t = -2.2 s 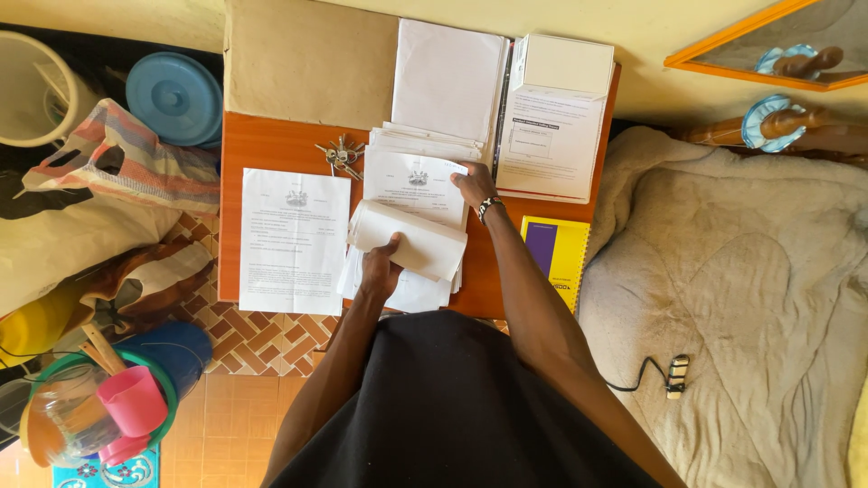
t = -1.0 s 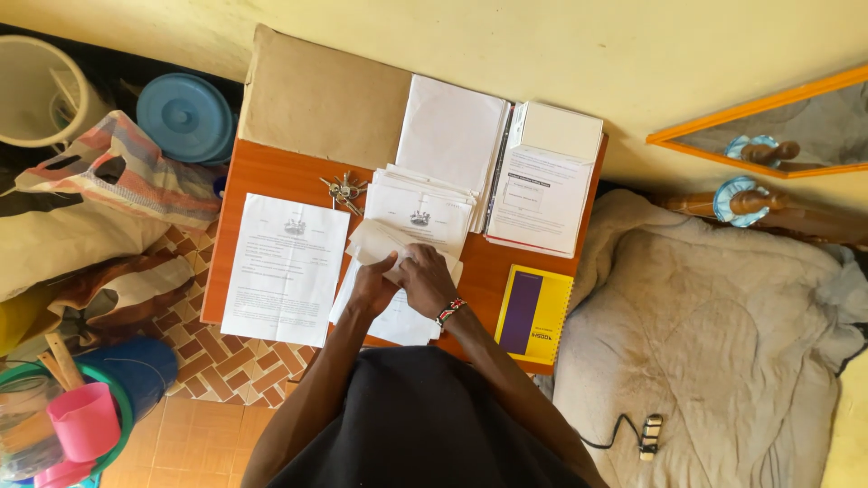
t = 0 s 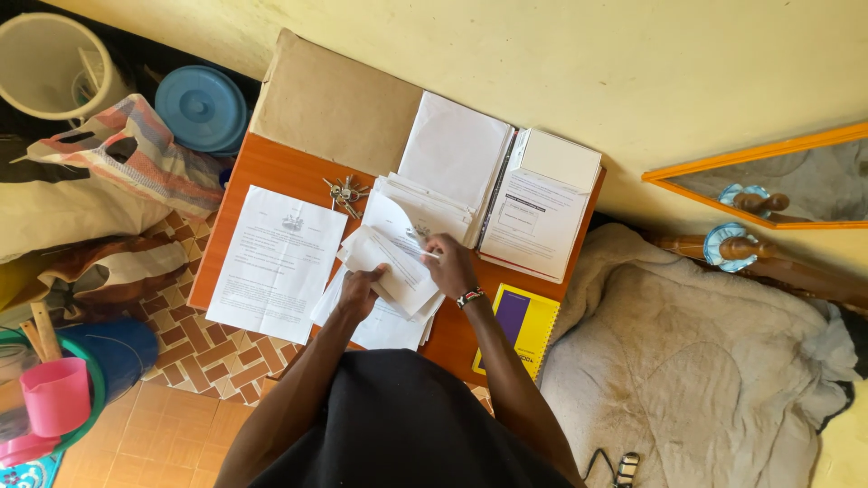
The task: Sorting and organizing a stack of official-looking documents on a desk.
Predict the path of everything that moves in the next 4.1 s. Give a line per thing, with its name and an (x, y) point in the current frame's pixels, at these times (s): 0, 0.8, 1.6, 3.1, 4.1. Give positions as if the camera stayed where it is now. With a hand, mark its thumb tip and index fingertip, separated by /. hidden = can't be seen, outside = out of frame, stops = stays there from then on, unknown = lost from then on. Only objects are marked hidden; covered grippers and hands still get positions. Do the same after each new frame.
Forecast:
right hand: (427, 254)/(431, 245) (397, 294)/(393, 268) (414, 265)/(416, 261) (445, 222)/(446, 217) (451, 211)/(453, 208)

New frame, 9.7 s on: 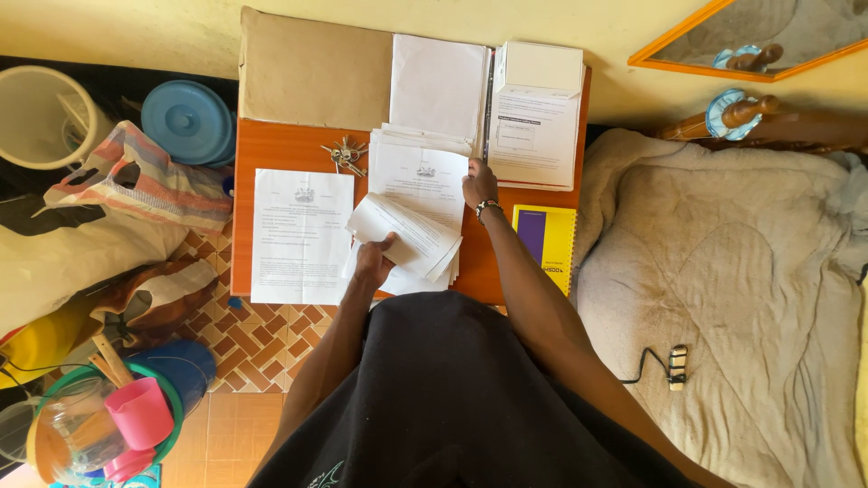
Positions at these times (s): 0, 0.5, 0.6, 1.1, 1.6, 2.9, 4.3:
left hand: (394, 231)/(388, 228) (391, 233)/(390, 227) (391, 232)/(390, 228) (397, 229)/(398, 224) (390, 223)/(396, 212) (391, 216)/(394, 211) (386, 216)/(388, 212)
right hand: (467, 176)/(466, 163) (467, 175)/(468, 163) (464, 175)/(467, 161) (438, 181)/(434, 168) (414, 246)/(424, 231) (430, 190)/(436, 171) (444, 171)/(446, 156)

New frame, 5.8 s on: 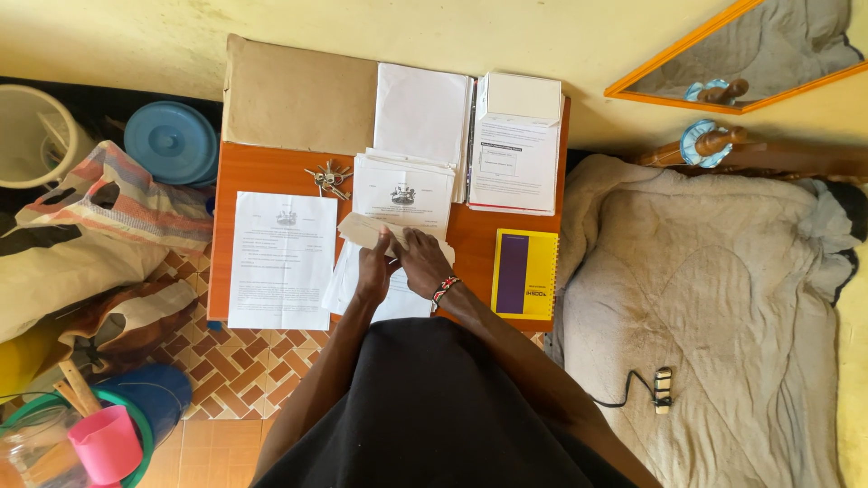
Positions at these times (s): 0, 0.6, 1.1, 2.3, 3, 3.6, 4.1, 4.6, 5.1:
sheaf of white printed documents: (393, 241) (391, 242) (402, 227) (419, 213) (415, 250) (418, 233) (410, 260) (402, 257) (399, 241)
left hand: (383, 230)/(394, 228) (375, 228)/(372, 221) (378, 227)/(366, 209) (397, 208)/(394, 194) (384, 257)/(379, 265) (376, 234)/(337, 195) (381, 263)/(384, 251) (374, 254)/(381, 255) (377, 232)/(348, 210)
right hand: (414, 266)/(389, 231) (420, 281)/(416, 243) (433, 245)/(433, 212) (437, 216)/(440, 208) (450, 232)/(452, 220) (441, 239)/(443, 236) (473, 248)/(463, 236) (424, 214)/(418, 190) (415, 223)/(410, 221)

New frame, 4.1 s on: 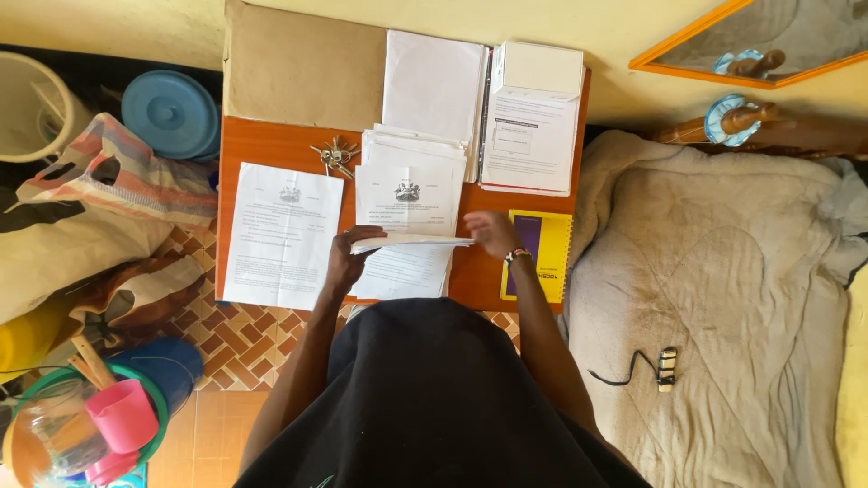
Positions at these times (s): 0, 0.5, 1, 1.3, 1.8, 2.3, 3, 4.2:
sheaf of white printed documents: (410, 244) (402, 240) (399, 223) (396, 221) (402, 220) (400, 224) (394, 220) (394, 232)
left hand: (380, 246)/(383, 234) (373, 237)/(380, 237) (376, 215)/(346, 191) (370, 219)/(354, 188) (377, 224)/(367, 221) (364, 238)/(364, 224) (370, 224)/(365, 220) (354, 229)/(369, 230)
right hand: (475, 231)/(465, 218) (425, 196)/(419, 170) (416, 206)/(410, 204) (428, 206)/(420, 209) (433, 183)/(437, 162) (432, 191)/(438, 180) (432, 205)/(429, 203) (434, 194)/(433, 171)

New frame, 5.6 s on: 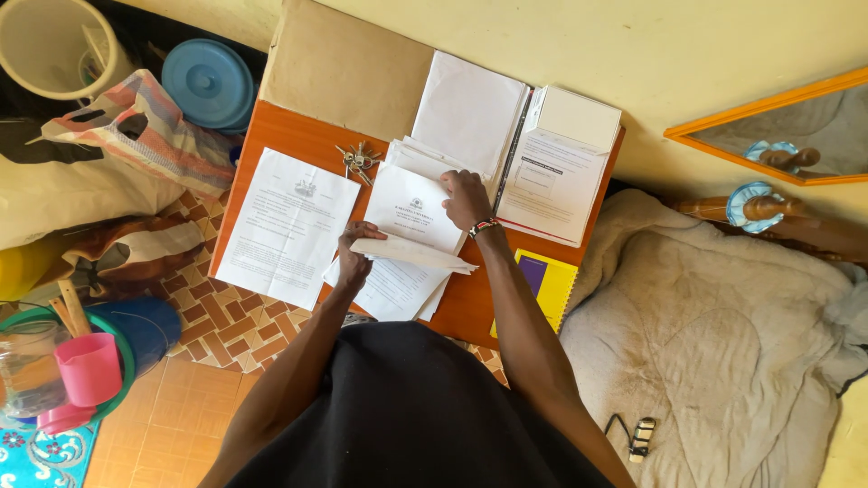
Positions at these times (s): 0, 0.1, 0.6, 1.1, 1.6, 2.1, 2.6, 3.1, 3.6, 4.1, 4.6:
sheaf of white printed documents: (411, 253) (411, 251) (411, 241) (417, 248) (414, 236) (417, 241) stops
left hand: (369, 233)/(384, 240) (375, 232)/(383, 242) (382, 234)/(380, 234) (370, 255)/(380, 240) (369, 246)/(381, 235) (375, 236)/(376, 231) (369, 251)/(385, 238) (384, 233)/(385, 231) (372, 246)/(381, 236) (383, 233)/(377, 234) (380, 240)/(384, 237)
right hand: (444, 207)/(444, 178) (446, 203)/(446, 182) (434, 245)/(435, 240) (466, 208)/(476, 189) (464, 223)/(469, 221) (462, 212)/(480, 185) (471, 208)/(477, 198) (465, 247)/(469, 245) (459, 225)/(481, 203) (461, 230)/(478, 219) (463, 227)/(458, 252)

